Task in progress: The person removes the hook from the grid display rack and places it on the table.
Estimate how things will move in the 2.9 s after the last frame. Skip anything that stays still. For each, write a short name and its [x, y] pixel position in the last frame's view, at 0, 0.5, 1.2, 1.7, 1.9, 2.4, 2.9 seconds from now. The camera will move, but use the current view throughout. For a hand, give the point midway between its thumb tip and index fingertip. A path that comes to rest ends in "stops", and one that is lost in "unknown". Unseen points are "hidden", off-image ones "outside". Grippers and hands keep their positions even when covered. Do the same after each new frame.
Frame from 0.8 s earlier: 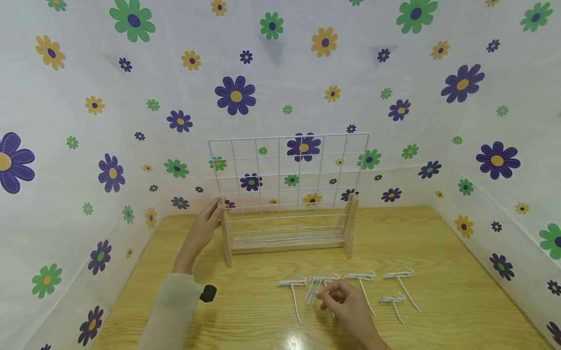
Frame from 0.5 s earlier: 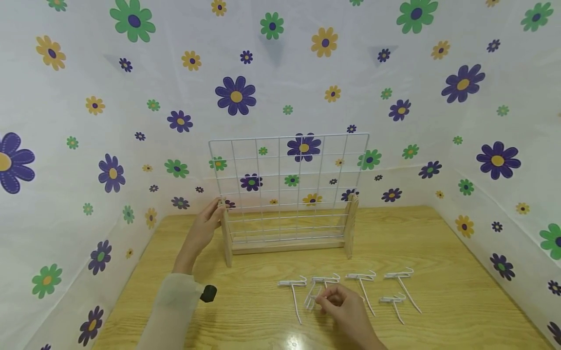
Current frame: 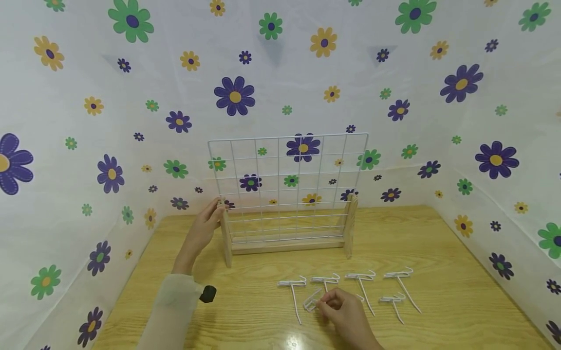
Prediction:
right hand: [318, 300] [320, 308] [320, 321] [318, 324] stops

